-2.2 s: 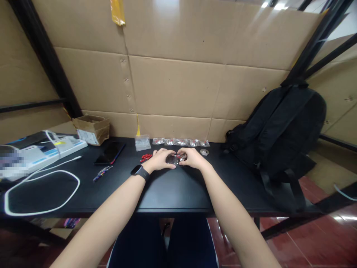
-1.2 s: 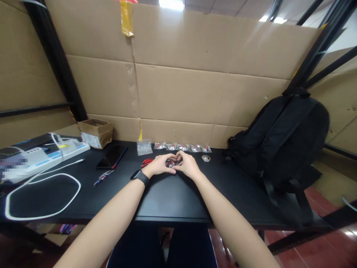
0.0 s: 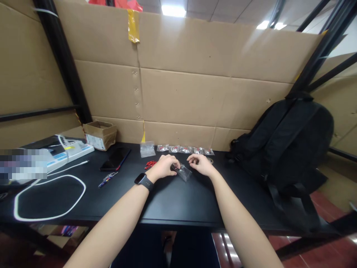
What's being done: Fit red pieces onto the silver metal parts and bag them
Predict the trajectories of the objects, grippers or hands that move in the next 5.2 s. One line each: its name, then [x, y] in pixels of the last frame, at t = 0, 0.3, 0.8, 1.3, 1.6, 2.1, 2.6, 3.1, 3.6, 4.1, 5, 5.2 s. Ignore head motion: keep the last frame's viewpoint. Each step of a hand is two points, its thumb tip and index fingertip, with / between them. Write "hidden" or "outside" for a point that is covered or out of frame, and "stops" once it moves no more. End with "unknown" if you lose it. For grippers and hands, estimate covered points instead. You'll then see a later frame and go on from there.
small clear plastic bag: [184, 173] [179, 170] [178, 159] [177, 162] [177, 164] [179, 168] [178, 162] [178, 161] [172, 147] stops
silver metal discs with red pieces: [177, 168] [177, 164] [178, 162] [177, 165] [178, 166] [179, 169] [178, 162] [178, 161] [172, 148] stops
left hand: [177, 173]/[179, 169] [174, 169]/[173, 168] [172, 163]/[171, 158] [170, 166]/[169, 157] [167, 159]/[169, 158] [175, 170]/[178, 167] [175, 162]/[176, 164] [175, 166]/[175, 155] [146, 155]/[147, 152] [151, 156]/[153, 152] [144, 146]/[146, 144] [144, 142]/[145, 139]
right hand: [189, 164]/[187, 161] [184, 171]/[183, 168] [183, 162]/[184, 163] [185, 166]/[185, 163] [186, 168]/[184, 162] [185, 171]/[182, 169] [181, 167]/[180, 166] [180, 162]/[182, 164] [173, 145]/[174, 146] [202, 149]/[202, 150] [217, 157]/[215, 156] [210, 158]/[210, 154]

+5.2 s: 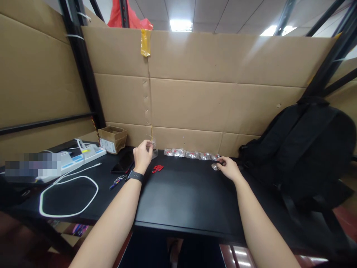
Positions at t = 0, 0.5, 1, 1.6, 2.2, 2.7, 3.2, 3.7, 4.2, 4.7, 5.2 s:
small clear plastic bag: [153, 148] [189, 166] [186, 168] stops
round silver metal disc: [215, 166] [216, 165] [216, 165] [213, 162] [196, 162] [194, 161] [189, 161] [189, 162] [188, 162] [186, 162] [188, 166]
small red piece: hidden hidden hidden [164, 168] [165, 168] [166, 169] [187, 161] [187, 159] [186, 159] [185, 159] [188, 164]
left hand: [152, 146]/[153, 143] [179, 172]/[187, 165] [157, 166]/[158, 164] [162, 169]/[163, 168] [161, 170]/[165, 168] [165, 167]/[165, 170] [187, 163]/[188, 163] [187, 162]/[187, 163] [185, 162]/[186, 163] [185, 162]/[186, 164] [187, 165]/[188, 164]
right hand: [217, 164]/[217, 160] [215, 171]/[214, 162] [215, 169]/[212, 164] [214, 166]/[212, 160] [197, 167]/[196, 158] [196, 166]/[195, 158] [189, 168]/[190, 156] [188, 169]/[189, 157] [187, 170]/[188, 158] [189, 164]/[188, 163] [189, 168]/[188, 169]

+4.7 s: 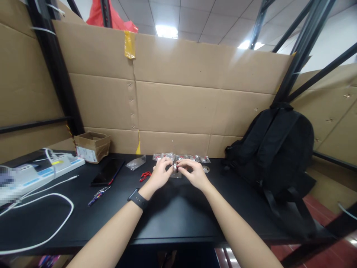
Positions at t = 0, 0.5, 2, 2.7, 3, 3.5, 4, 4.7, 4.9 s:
round silver metal disc: [176, 167] [177, 171] [190, 169] [190, 169] [190, 169] [190, 169] [190, 169] hidden hidden
round silver metal disc: [206, 169] [206, 169] [204, 169] [205, 166] [187, 162] [177, 165] stops
small red piece: [175, 164] [177, 169] [191, 166] [191, 166] hidden hidden hidden hidden hidden
small red piece: hidden hidden [143, 177] [176, 169] stops
left hand: [175, 166]/[176, 169] [176, 170]/[177, 169] [143, 182]/[142, 179] [177, 171]/[178, 171] [176, 166]/[178, 167] [179, 168]/[178, 167] [175, 167]/[176, 169] stops
right hand: [179, 169]/[177, 167] [178, 173]/[177, 174] [205, 169]/[203, 163] [204, 167]/[204, 162] [186, 166]/[186, 158] [178, 172]/[178, 161] [178, 174]/[178, 162] stops

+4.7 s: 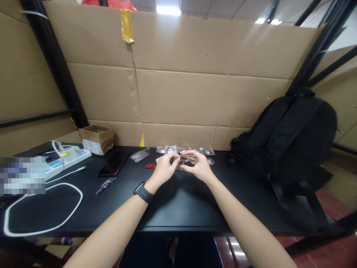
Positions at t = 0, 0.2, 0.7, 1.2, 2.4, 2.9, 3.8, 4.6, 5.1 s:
round silver metal disc: hidden hidden hidden hidden hidden hidden hidden [194, 161] [192, 154]
round silver metal disc: [181, 159] [182, 159] [182, 159] [181, 161] [181, 158] [180, 158] [180, 160] [179, 173] [175, 161]
small red piece: [180, 159] [180, 159] [181, 159] [179, 160] [179, 158] [179, 157] [180, 157] [179, 171] [174, 160]
left hand: [178, 160]/[179, 161] [178, 161]/[179, 162] [180, 162]/[180, 163] [182, 161]/[181, 164] [180, 162]/[180, 159] [181, 161]/[182, 160] [182, 160]/[180, 157] [180, 171]/[180, 174] [176, 160]/[176, 163]
right hand: [181, 168]/[183, 156] [181, 168]/[183, 155] [182, 168]/[184, 155] [181, 169]/[182, 156] [181, 167]/[182, 157] [181, 167]/[182, 156] [184, 161]/[182, 160] [196, 159]/[195, 154] [193, 152]/[192, 154]

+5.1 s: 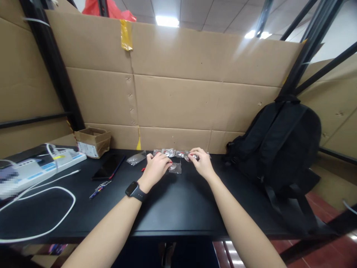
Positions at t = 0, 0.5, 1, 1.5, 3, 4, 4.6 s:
round silver metal disc: [188, 157] [179, 158] [176, 158] [176, 161] [196, 159] [192, 166] [189, 167]
round silver metal disc: [170, 165] [171, 158] [174, 158] [174, 161] [196, 159] [192, 166] [189, 167]
small red piece: hidden [182, 157] [177, 158] [178, 160] [197, 156] [191, 163] [190, 164]
left hand: [172, 164]/[171, 166] [171, 157]/[171, 157] [176, 160]/[176, 160] [175, 161]/[175, 161] [182, 175]/[185, 174] [184, 178]/[187, 174] [184, 181]/[187, 174]
right hand: [189, 156]/[188, 157] [185, 156]/[183, 157] [178, 162]/[177, 158] [176, 166]/[175, 157] [191, 163]/[194, 158] [190, 172]/[191, 167] [188, 173]/[190, 168]

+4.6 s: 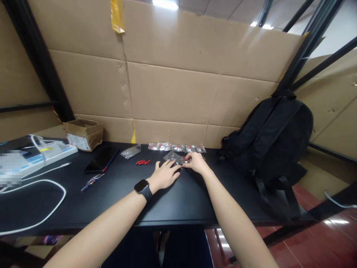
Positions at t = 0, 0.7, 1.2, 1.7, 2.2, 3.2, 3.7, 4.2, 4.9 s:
small clear plastic bag: [173, 158] [172, 157] [176, 156] [173, 157] [168, 159] [167, 161] [174, 165] [171, 159] [174, 162]
round silver metal disc: [185, 161] [184, 161] [183, 160] [180, 160] [177, 161] [170, 161] [174, 163] [172, 161] [175, 163]
round silver metal disc: [185, 161] [184, 161] [183, 160] [180, 160] [177, 161] [170, 161] [174, 163] [171, 161] [174, 163]
left hand: [179, 174]/[182, 167] [179, 174]/[181, 167] [182, 175]/[182, 169] [178, 177]/[180, 170] [172, 177]/[178, 174] [166, 178]/[172, 177] [168, 168]/[168, 166] [164, 161]/[164, 154] [168, 161]/[172, 161]
right hand: [183, 166]/[185, 162] [184, 166]/[182, 162] [183, 165]/[182, 161] [179, 165]/[179, 162] [175, 165]/[178, 162] [169, 165]/[170, 157] [178, 168]/[176, 163] [179, 159]/[178, 162] [181, 163]/[175, 157]

